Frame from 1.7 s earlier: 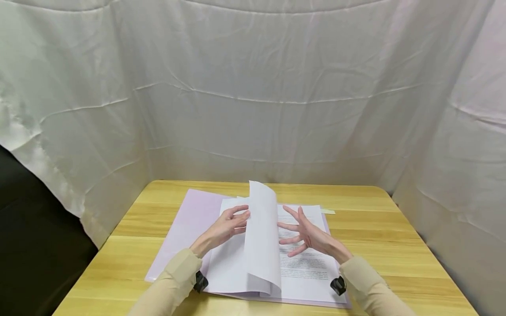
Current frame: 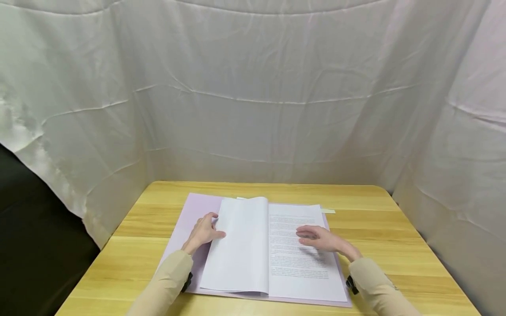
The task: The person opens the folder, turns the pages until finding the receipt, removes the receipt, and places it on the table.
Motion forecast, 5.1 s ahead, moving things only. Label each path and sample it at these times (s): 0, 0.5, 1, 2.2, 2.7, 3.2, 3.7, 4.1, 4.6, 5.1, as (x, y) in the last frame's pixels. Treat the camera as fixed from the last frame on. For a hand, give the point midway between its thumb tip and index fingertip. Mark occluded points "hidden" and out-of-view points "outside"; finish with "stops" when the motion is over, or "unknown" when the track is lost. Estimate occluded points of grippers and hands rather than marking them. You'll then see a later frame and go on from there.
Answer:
white printed page: (300, 251) (300, 251) (300, 251) (300, 249) (300, 248) (301, 248) (300, 247) (300, 244) (300, 242) (298, 239)

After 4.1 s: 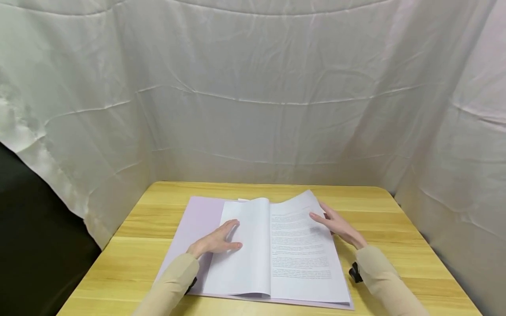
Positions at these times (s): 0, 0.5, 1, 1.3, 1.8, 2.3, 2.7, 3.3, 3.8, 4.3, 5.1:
white printed page: (302, 246) (302, 244) (301, 241) (299, 240) (295, 238) (286, 238) (269, 238) (257, 239) (250, 241) (243, 244) (239, 246)
left hand: (241, 233) (241, 231) (241, 228) (242, 228) (247, 225) (251, 220) (254, 215) (253, 223) (245, 222) (233, 223) (228, 226)
right hand: (314, 207) (316, 207) (312, 214) (311, 213) (311, 205) (305, 205) (301, 207) (297, 216) (303, 232) (306, 241) unknown

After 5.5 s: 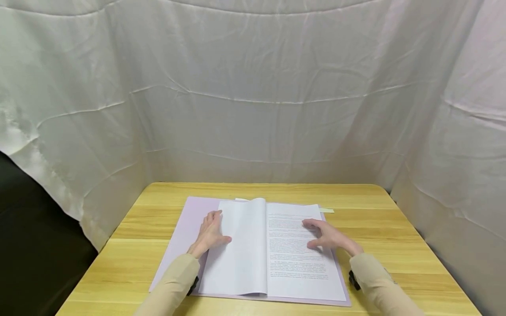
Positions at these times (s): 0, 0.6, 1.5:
left hand: (227, 225) (234, 232) (238, 238)
right hand: (306, 233) (310, 218) (314, 202)

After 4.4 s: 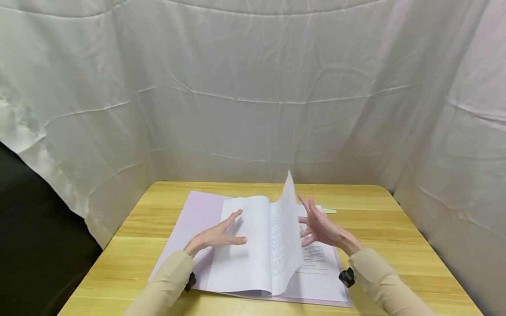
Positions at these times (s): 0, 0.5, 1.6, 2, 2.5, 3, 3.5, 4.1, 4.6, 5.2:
white printed page: (287, 236) (268, 237) (255, 242) (247, 242) (240, 244) stops
white printed page: (315, 262) (315, 262) (315, 262) (315, 262) (315, 262) (315, 262) (315, 262) (315, 262) (298, 243) (298, 242)
left hand: (246, 224) (250, 217) (241, 220) (231, 220) (225, 221) (229, 223) (238, 230) (240, 235) stops
right hand: (305, 197) (300, 201) (304, 228) (306, 231) (307, 230) (307, 230) (310, 218) (312, 209) (319, 205) (318, 208)

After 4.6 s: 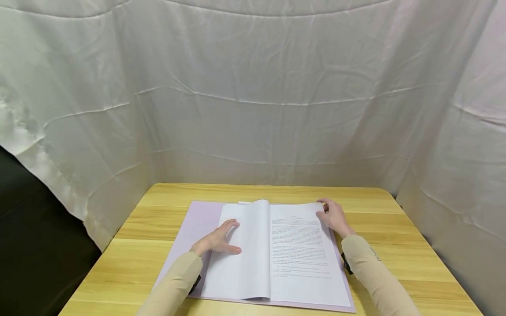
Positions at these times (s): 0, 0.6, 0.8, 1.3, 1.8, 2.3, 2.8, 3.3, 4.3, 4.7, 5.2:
white printed page: (303, 253) (302, 252) (302, 250) (302, 249) (302, 248) (303, 247) (302, 246) (300, 245) (287, 245) (285, 245) (278, 244)
left hand: (240, 237) (240, 237) (240, 237) (240, 237) (241, 235) (242, 233) (243, 232) (244, 231) (251, 226) (255, 222) (257, 219)
right hand: (320, 207) (319, 211) (317, 210) (317, 213) (317, 218) (319, 220) (319, 221) (319, 220) (308, 210) (303, 211) (301, 212)

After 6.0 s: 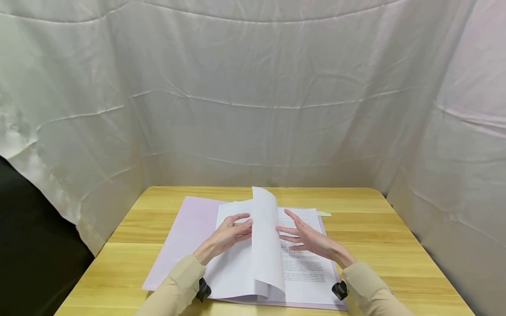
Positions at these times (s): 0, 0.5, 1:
left hand: (252, 219) (247, 222) (243, 224)

